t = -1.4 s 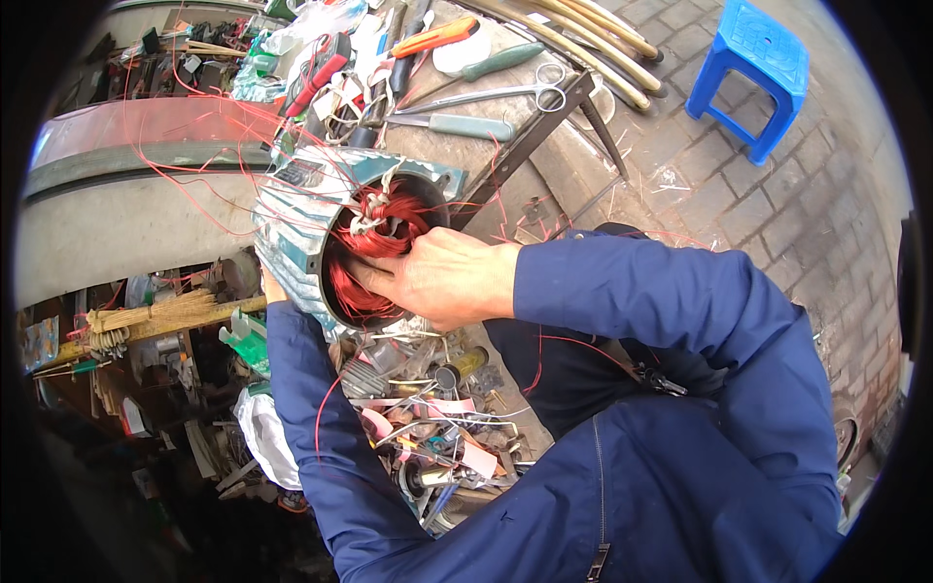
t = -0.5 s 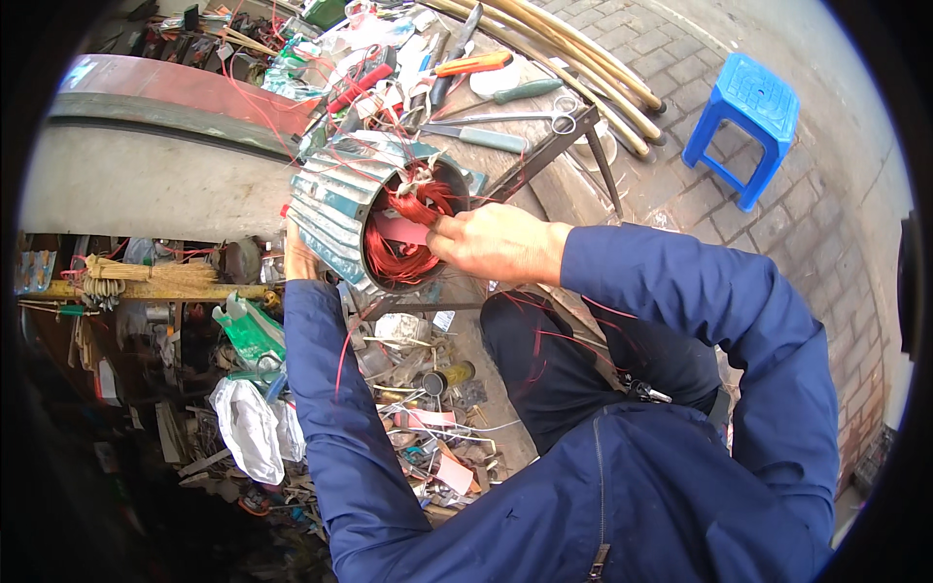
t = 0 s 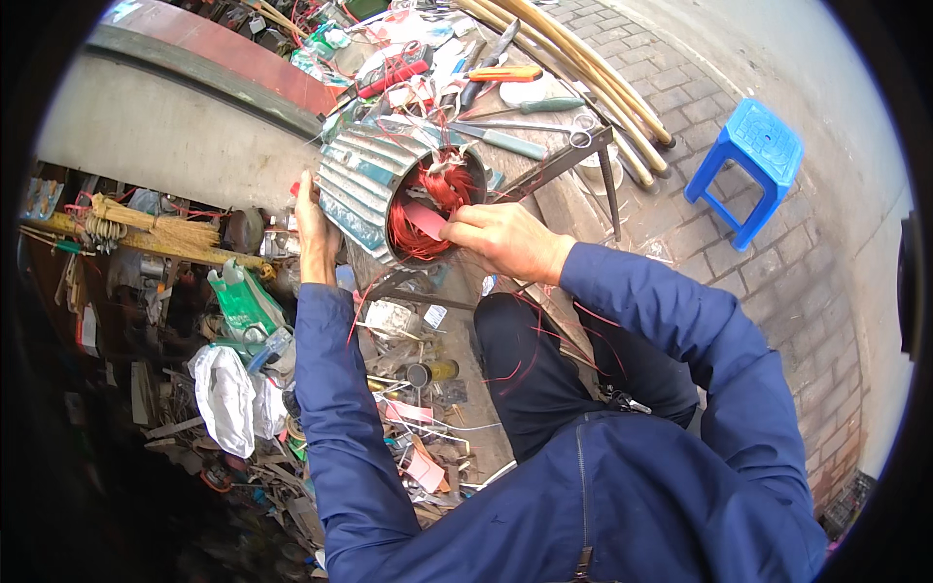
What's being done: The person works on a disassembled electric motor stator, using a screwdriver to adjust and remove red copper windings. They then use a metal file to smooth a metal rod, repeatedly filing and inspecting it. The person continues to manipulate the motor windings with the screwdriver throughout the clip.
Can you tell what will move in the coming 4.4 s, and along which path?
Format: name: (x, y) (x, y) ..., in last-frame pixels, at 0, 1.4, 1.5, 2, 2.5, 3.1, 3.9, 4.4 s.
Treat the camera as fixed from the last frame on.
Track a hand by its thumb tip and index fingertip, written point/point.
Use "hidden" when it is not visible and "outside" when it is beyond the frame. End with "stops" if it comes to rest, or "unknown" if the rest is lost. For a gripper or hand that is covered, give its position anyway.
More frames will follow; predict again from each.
teal finned motor stator with red windings: (397, 189) (412, 187) stops
long steel scissors: (536, 127) (536, 127) (536, 127) (536, 127) (536, 127) (559, 133) (534, 242) (512, 228)
left hand: (304, 173)/(329, 165) (309, 196)/(339, 172) (310, 197)/(339, 172) (325, 202)/(337, 184) (326, 197)/(339, 176) (310, 187)/(337, 167) stops
right hand: (467, 242)/(450, 232) (458, 259)/(442, 225) (459, 260)/(444, 226) (462, 264)/(445, 226) (583, 133)/(579, 122) (621, 148)/(622, 144) (616, 283)/(565, 230) (580, 254)/(532, 211)

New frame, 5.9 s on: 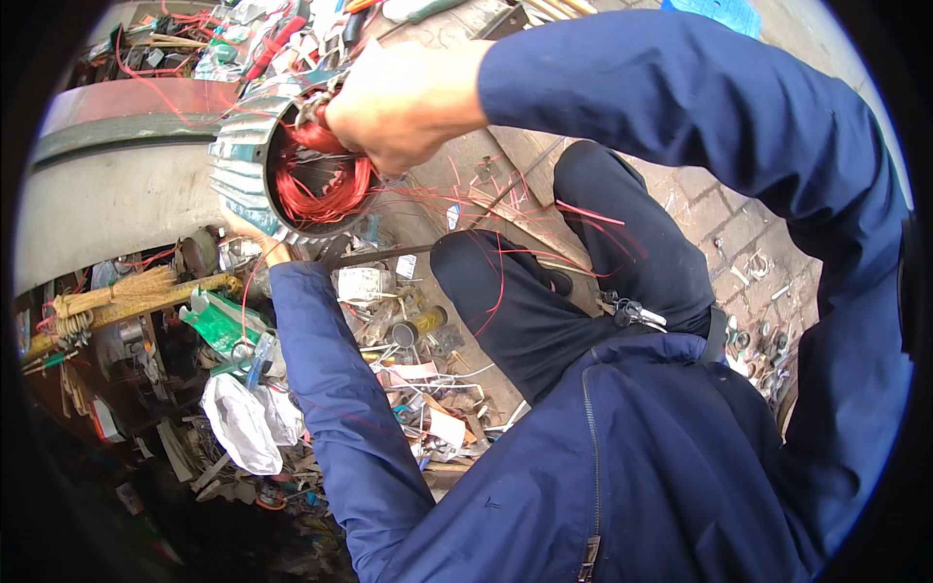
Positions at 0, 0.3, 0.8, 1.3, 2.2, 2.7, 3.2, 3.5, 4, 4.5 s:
long steel scissors: (316, 157) (312, 157) (313, 160) (345, 110) (398, 42) (415, 40) stops
right hand: (391, 152)/(376, 135) (385, 160)/(366, 140) (385, 159)/(375, 137) (380, 137)/(378, 121) (464, 31)/(440, 29) (394, 207)/(327, 176) (451, 138)/(432, 149) (386, 187)/(318, 175) (459, 138)/(425, 151) (491, 70)/(459, 83)

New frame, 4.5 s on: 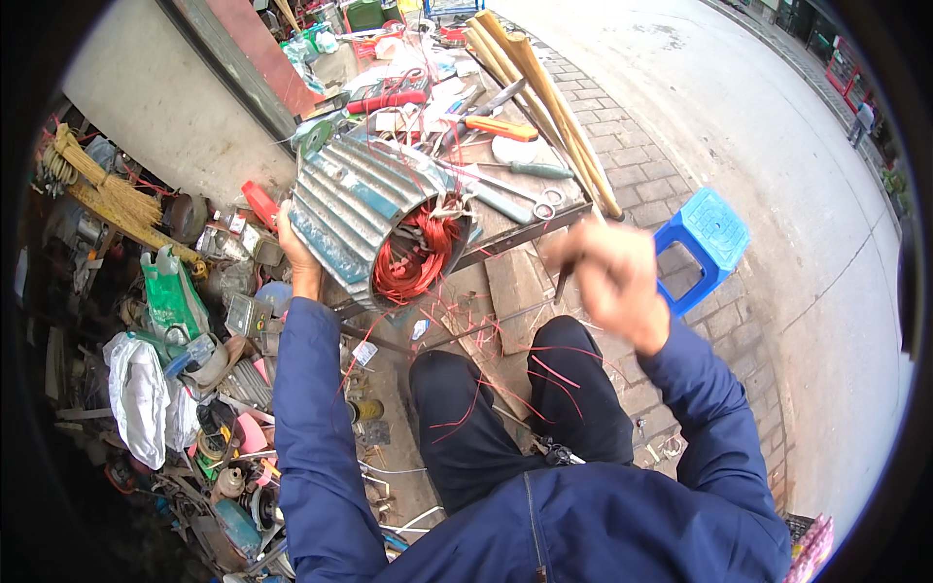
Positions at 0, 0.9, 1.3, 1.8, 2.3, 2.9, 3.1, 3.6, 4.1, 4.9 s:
green-handled screwdriver: (534, 169) (526, 131) (704, 265) (611, 290) (597, 282) (534, 284) (535, 282) (528, 277) (517, 276) (515, 306)
left hand: (282, 203)/(303, 192) (273, 244)/(277, 237) (389, 413)/(394, 410) (447, 317)/(428, 283) (439, 305)/(427, 293) (442, 311)/(430, 293) (444, 311)/(432, 293) (447, 308)/(434, 290) (450, 301)/(435, 281) (448, 299)/(431, 284)
right hand: (578, 261)/(556, 260) (542, 148)/(541, 129) (726, 281)/(714, 254) (640, 281)/(617, 274) (620, 290)/(608, 275) (555, 290)/(531, 269) (560, 285)/(534, 268) (555, 284)/(531, 270) (547, 275)/(522, 262) (524, 308)/(509, 293)

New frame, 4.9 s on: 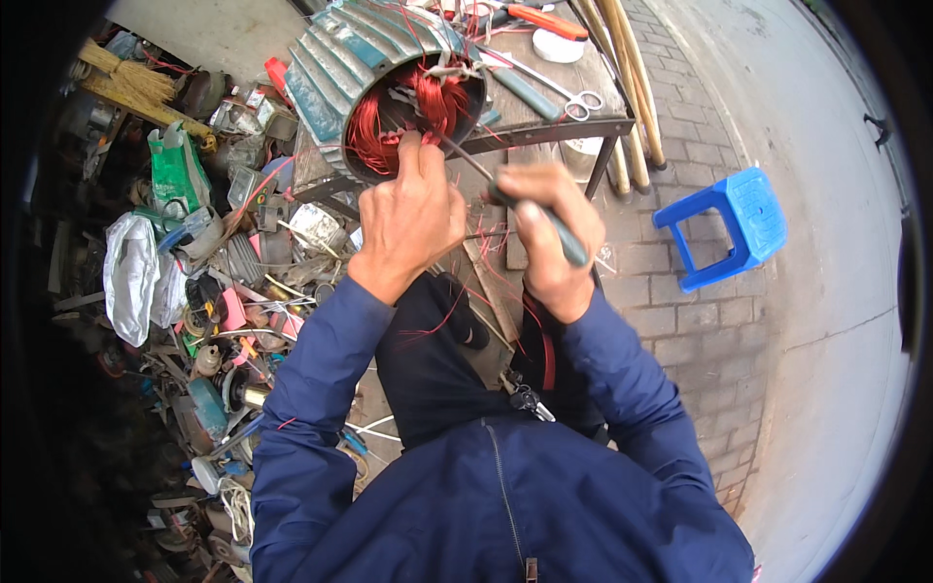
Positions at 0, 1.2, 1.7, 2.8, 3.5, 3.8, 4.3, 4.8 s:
green-handled screwdriver: (510, 197) (473, 186) (489, 200) (451, 153) (434, 136) (420, 131) (430, 135) (481, 188)
left hand: (444, 184)/(427, 162) (441, 188)/(425, 169) (439, 185)/(425, 164) (443, 192)/(435, 141) (448, 195)/(423, 135) (442, 202)/(419, 144) (443, 195)/(429, 140) (440, 185)/(420, 176)
right hand: (524, 205)/(509, 182) (486, 226)/(488, 192) (489, 208)/(487, 171) (453, 160)/(463, 172) (429, 143)/(451, 143) (415, 136)/(434, 141) (428, 138)/(451, 141) (491, 206)/(505, 195)

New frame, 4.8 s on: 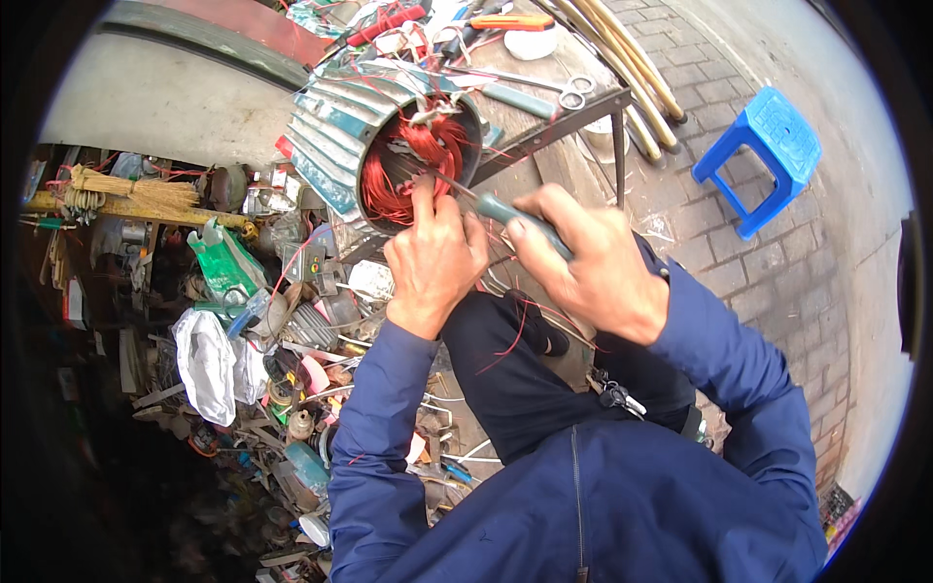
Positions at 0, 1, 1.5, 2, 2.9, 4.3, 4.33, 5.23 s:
green-handled screwdriver: (499, 211) (529, 217) (560, 177) (564, 170) (574, 166) (374, 137) (375, 137) (395, 109)
left hand: (468, 216)/(446, 212) (479, 222)/(460, 227) (491, 222)/(463, 223) (490, 189)/(449, 183) (474, 197)/(448, 184) (491, 202)/(466, 187) stops
right hand: (513, 226)/(524, 210) (548, 230)/(530, 211) (583, 174)/(567, 172) (588, 162)/(570, 164) (600, 154)/(584, 152) (364, 114)/(389, 119) (363, 114)/(389, 118) (370, 83)/(393, 91)

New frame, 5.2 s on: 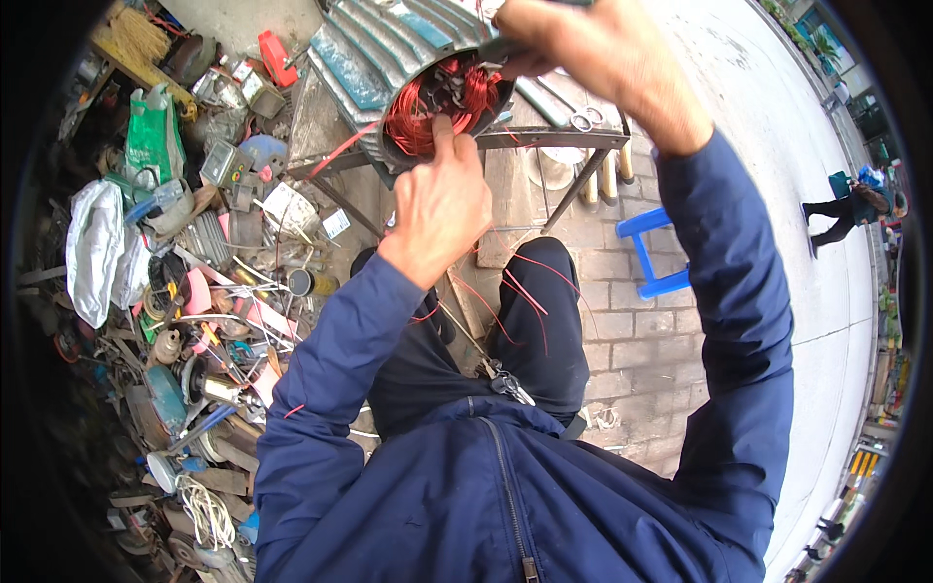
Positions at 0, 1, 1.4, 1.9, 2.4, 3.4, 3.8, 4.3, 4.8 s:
teal finned motor stator with red windings: (413, 73) (408, 75) (406, 78) (396, 73) (389, 71) (381, 63) (383, 61) (381, 51) (363, 45)
green-handled screwdriver: (503, 47) (533, 197) (521, 181) (488, 146) (484, 142) (463, 129) (456, 114) hidden hidden
left hand: (473, 176)/(456, 149) outside outside outside outside stops
right hand: (503, 14)/(510, 32) (532, 204)/(534, 187) (519, 203)/(523, 166) (492, 184)/(494, 153) (474, 153)/(490, 155) (447, 133)/(473, 132) (450, 120)/(468, 118) (454, 102)/(473, 92) (449, 86)/(477, 65)

